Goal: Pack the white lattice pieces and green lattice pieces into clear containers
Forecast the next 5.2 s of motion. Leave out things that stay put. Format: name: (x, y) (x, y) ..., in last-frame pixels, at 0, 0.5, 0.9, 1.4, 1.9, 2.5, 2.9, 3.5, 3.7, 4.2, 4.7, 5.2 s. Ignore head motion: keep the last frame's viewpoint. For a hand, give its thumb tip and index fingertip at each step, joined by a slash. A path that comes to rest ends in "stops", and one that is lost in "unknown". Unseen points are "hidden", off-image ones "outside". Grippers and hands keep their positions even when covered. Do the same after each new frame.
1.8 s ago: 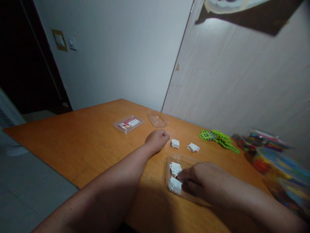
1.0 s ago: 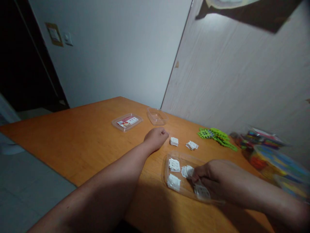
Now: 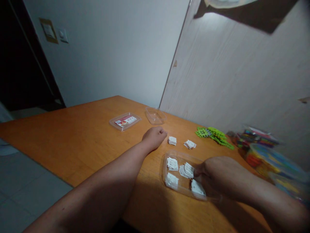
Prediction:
white lattice piece: hidden hidden hidden hidden hidden (190, 143) (195, 154) (183, 185) stops
white lattice piece: hidden hidden hidden hidden hidden hidden hidden hidden hidden (189, 143) (196, 144) (188, 180)
right hand: (206, 178)/(202, 183) (204, 177)/(199, 182) (205, 188)/(190, 188) (205, 179)/(200, 183) (199, 145)/(197, 145) (194, 148)/(193, 149) (200, 158)/(197, 156) (200, 163)/(200, 165) (199, 145)/(200, 148) (188, 145)/(191, 146) (198, 145)/(197, 147) (194, 189)/(195, 187)

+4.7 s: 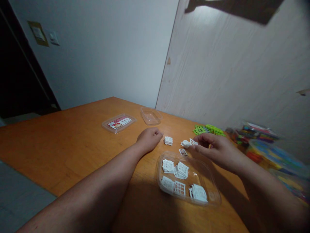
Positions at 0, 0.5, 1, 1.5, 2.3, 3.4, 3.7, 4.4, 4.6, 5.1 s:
white lattice piece: (193, 143) (186, 182) (180, 190) (180, 190) hidden hidden hidden hidden hidden hidden
white lattice piece: (183, 152) (183, 152) (183, 152) (183, 152) (183, 152) (181, 151) (182, 153) (183, 156) (184, 156) (190, 150)
white lattice piece: hidden hidden hidden (185, 143) (183, 183) (180, 189) stops
right hand: (193, 145)/(193, 147) (190, 193)/(191, 191) (199, 148)/(200, 152) (186, 146)/(190, 147) (193, 191)/(193, 186) (181, 154)/(187, 158) (184, 157)/(189, 159) (186, 159)/(192, 160) (187, 159)/(191, 160) (192, 151)/(196, 150)

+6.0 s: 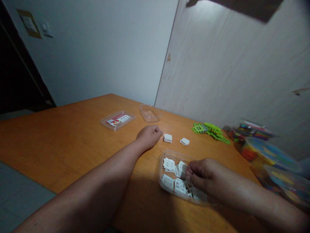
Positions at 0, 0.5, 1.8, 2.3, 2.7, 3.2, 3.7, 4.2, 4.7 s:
white lattice piece: (188, 186) (182, 185) (182, 188) (182, 188) (184, 189) (181, 190) stops
right hand: (187, 176)/(193, 187) (192, 190)/(184, 187) (193, 187)/(194, 190) (192, 192)/(192, 191) (190, 182)/(195, 190) (189, 186)/(190, 193) (197, 147)/(198, 154) (187, 143)/(188, 144) (188, 144)/(190, 144)

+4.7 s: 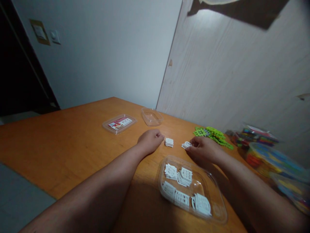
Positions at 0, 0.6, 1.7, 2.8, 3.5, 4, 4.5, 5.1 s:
white lattice piece: (188, 144) (188, 188) (183, 198) hidden hidden hidden hidden hidden
white lattice piece: hidden hidden (186, 145) (190, 188) (184, 198) stops
white lattice piece: hidden hidden hidden hidden hidden (186, 144) (187, 144) (176, 180)
right hand: (190, 148)/(192, 149) (197, 200)/(197, 197) (186, 148)/(191, 150) (194, 188)/(194, 199) (199, 158)/(200, 164) (186, 147)/(190, 149) (189, 147)/(191, 149) (183, 190)/(182, 186)

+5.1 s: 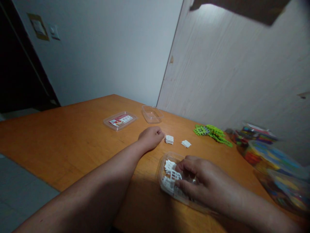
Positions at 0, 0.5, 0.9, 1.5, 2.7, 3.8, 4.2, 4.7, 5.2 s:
white lattice piece: (176, 176) (170, 184) (170, 184) (170, 184) (170, 184) hidden hidden hidden hidden
white lattice piece: hidden hidden (185, 142) (191, 168) (186, 170) hidden hidden hidden hidden
white lattice piece: hidden hidden hidden hidden (186, 143) (170, 182) (175, 176) (183, 173) (173, 170)
right hand: (182, 184)/(181, 181) (193, 141)/(192, 142) (186, 145)/(188, 146) (195, 175)/(193, 173) (188, 146)/(191, 149) (181, 181)/(182, 191) (180, 178)/(176, 185) (187, 170)/(183, 177) (180, 177)/(177, 185)

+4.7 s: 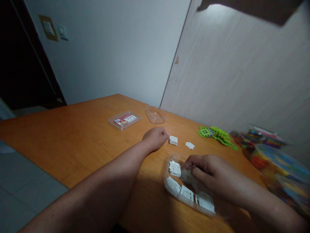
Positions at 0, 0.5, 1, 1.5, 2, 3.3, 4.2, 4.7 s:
white lattice piece: (188, 175) (177, 171) (175, 168) stops
white lattice piece: hidden hidden hidden (189, 144) (194, 157) (186, 193) stops
white lattice piece: hidden hidden hidden hidden (191, 145) (189, 144) (206, 202) (206, 202)
right hand: (192, 172)/(188, 178) (185, 179)/(182, 187) (196, 148)/(194, 153) (190, 146)/(193, 149) (196, 161)/(196, 163) (190, 149)/(193, 150) (223, 194)/(222, 194) (194, 148)/(196, 152)

